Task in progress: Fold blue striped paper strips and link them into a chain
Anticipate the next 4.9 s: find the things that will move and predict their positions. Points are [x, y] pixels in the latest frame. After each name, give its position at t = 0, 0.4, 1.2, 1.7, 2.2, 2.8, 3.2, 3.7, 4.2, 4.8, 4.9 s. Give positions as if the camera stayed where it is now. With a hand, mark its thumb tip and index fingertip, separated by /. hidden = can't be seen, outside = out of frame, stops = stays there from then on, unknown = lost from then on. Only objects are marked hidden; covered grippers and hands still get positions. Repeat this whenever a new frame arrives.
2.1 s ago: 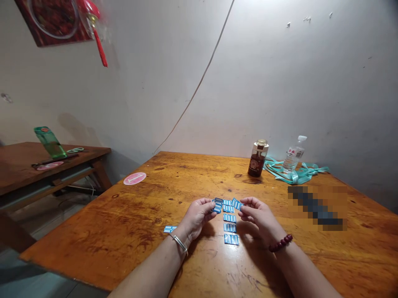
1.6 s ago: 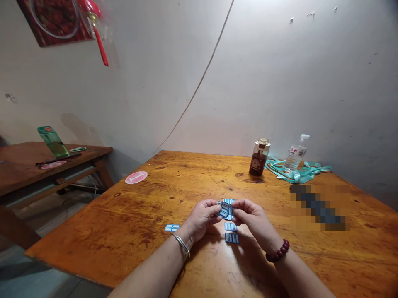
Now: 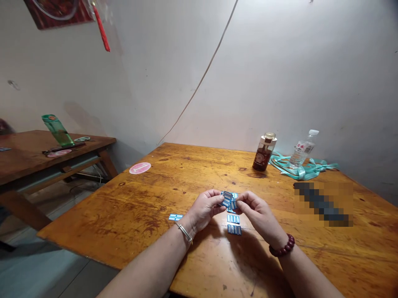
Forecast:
linked blue striped paper strips: [226, 199] [219, 192] [218, 190] [217, 191] [217, 191] [219, 192] [219, 193] [226, 202] [220, 194] [226, 200] [228, 200]
folded blue striped paper strip: [234, 202] [247, 191] [250, 186] [250, 185] [250, 188] [247, 189] [243, 192] [232, 206] [238, 198] [241, 195] [240, 193]
left hand: [225, 198]/[224, 197] [217, 190]/[217, 190] [215, 189]/[214, 189] [214, 190]/[213, 189] [214, 190]/[213, 189] [216, 191]/[215, 190] [217, 192]/[216, 191] [225, 200]/[225, 199] [218, 192]/[216, 192] [225, 198]/[223, 198] [226, 199]/[225, 200]
right hand: [239, 201]/[238, 204] [254, 191]/[253, 193] [258, 188]/[257, 189] [257, 188]/[255, 191] [257, 190]/[256, 197] [255, 189]/[253, 191] [249, 191]/[248, 194] [236, 203]/[234, 205] [245, 195]/[245, 197] [247, 195]/[249, 195] [246, 196]/[246, 194]

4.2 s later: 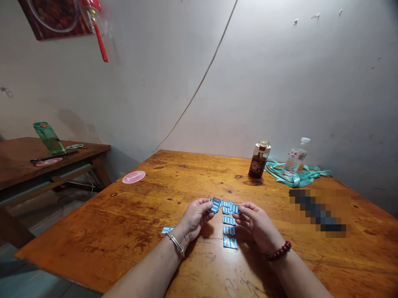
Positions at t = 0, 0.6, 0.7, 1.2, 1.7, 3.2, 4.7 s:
linked blue striped paper strips: [215, 205] [221, 211] [224, 212] [225, 212] [226, 215] [221, 214] [222, 217]
folded blue striped paper strip: [234, 209] [236, 206] [235, 204] [231, 209] [230, 211] stops
left hand: [213, 203]/[212, 203] [220, 209]/[219, 209] [221, 210]/[221, 211] [224, 212]/[224, 214] [225, 213]/[224, 215] [220, 208]/[219, 209] [222, 209]/[225, 213]
right hand: [241, 206]/[241, 208] [243, 205]/[244, 206] [241, 207]/[242, 204] [236, 211]/[239, 216] [234, 213]/[236, 215] [232, 215]/[229, 213] [232, 216]/[226, 212]

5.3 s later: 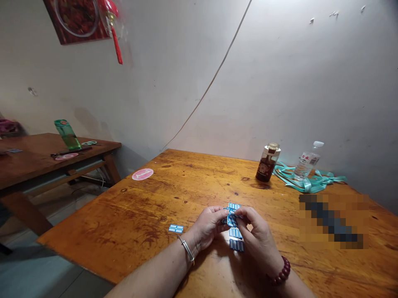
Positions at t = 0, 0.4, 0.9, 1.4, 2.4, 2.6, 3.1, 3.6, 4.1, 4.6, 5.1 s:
linked blue striped paper strips: [229, 219] [229, 216] [230, 218] [229, 217] [221, 206] [221, 206] [222, 208] [224, 210] [223, 209] [230, 217] [231, 220]
folded blue striped paper strip: [235, 217] [242, 218] [243, 213] [242, 215] [263, 219] [256, 224] [256, 224] [251, 214] [247, 214] [236, 215] [238, 216]
left hand: [232, 211]/[234, 215] [229, 210]/[230, 214] [231, 212]/[230, 217] [229, 209]/[228, 214] [223, 205]/[223, 204] [224, 205]/[223, 204] [225, 206]/[224, 206] [227, 209]/[227, 208] [226, 211]/[227, 210] [236, 216]/[236, 220] [236, 217]/[240, 222]
right hand: [240, 219]/[235, 218] [243, 221]/[246, 223] [243, 218]/[244, 219] [241, 217]/[246, 220] [268, 222]/[264, 223] [261, 225]/[257, 227] [259, 223]/[259, 227] [252, 213]/[255, 214] [248, 216]/[247, 208] [241, 215]/[236, 212] [241, 213]/[236, 218]

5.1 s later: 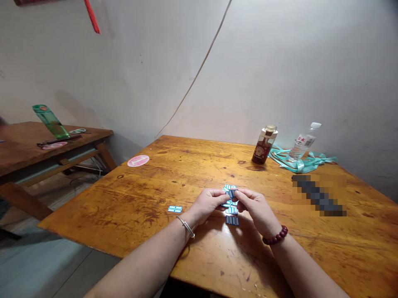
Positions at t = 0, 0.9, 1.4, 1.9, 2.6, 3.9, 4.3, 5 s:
linked blue striped paper strips: [226, 199] [226, 203] [226, 202] [216, 190] [217, 192] [219, 196] [221, 205] [221, 202]
folded blue striped paper strip: [233, 195] [233, 201] [232, 202] [240, 202] [234, 205] [235, 207] stops
left hand: [232, 196]/[235, 200] [232, 203]/[230, 208] [231, 202]/[229, 206] [222, 189]/[222, 191] [221, 197]/[220, 182] [222, 202]/[227, 196] [224, 211]/[227, 212] [222, 208]/[226, 206]
right hand: [236, 192]/[231, 197] [236, 199]/[238, 203] [236, 200]/[236, 206] [243, 200]/[248, 205] [238, 203]/[239, 206] [235, 205]/[235, 209] [236, 206]/[235, 208] [236, 213]/[232, 210]

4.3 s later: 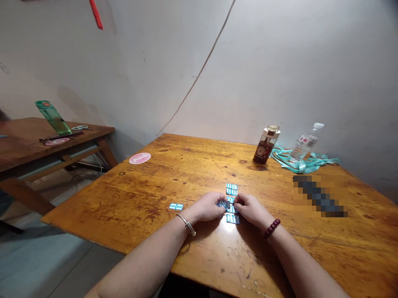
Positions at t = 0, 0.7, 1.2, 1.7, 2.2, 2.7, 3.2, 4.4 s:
folded blue striped paper strip: [234, 206] [236, 207] [237, 206] [241, 206] [240, 207] [235, 202] [229, 196] [231, 192]
left hand: [225, 210]/[228, 210] [224, 207]/[227, 205] [222, 206]/[226, 203] [223, 212]/[227, 212] [229, 212]/[230, 214] [228, 209]/[231, 210] [230, 193]/[233, 198] [230, 195]/[232, 192]
right hand: [237, 205]/[236, 207] [237, 211]/[233, 209] [236, 211]/[235, 208] [245, 206]/[242, 209] [242, 209]/[241, 212] [243, 205]/[244, 210] [229, 202]/[229, 198] [234, 200]/[237, 204]

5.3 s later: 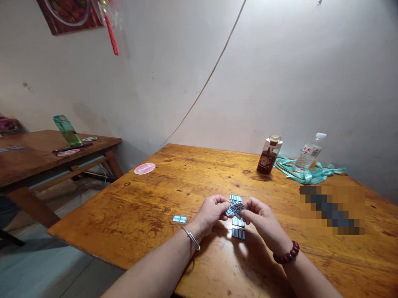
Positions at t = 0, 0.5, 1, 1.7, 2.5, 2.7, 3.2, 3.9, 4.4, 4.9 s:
left hand: [234, 205]/[231, 206] [239, 212]/[240, 207] [232, 207]/[232, 200] [234, 206]/[232, 210] [236, 208]/[236, 212] [238, 209]/[236, 215] [236, 206]/[235, 206] [231, 201]/[238, 205] [232, 203]/[237, 204] [230, 202]/[235, 199]
right hand: [240, 210]/[244, 213] [242, 207]/[243, 211] [241, 209]/[242, 212] [242, 208]/[245, 213] [239, 211]/[242, 213] [239, 211]/[243, 214] [240, 209]/[241, 210] [243, 210]/[236, 201] [243, 208]/[239, 208] [244, 205]/[242, 207]

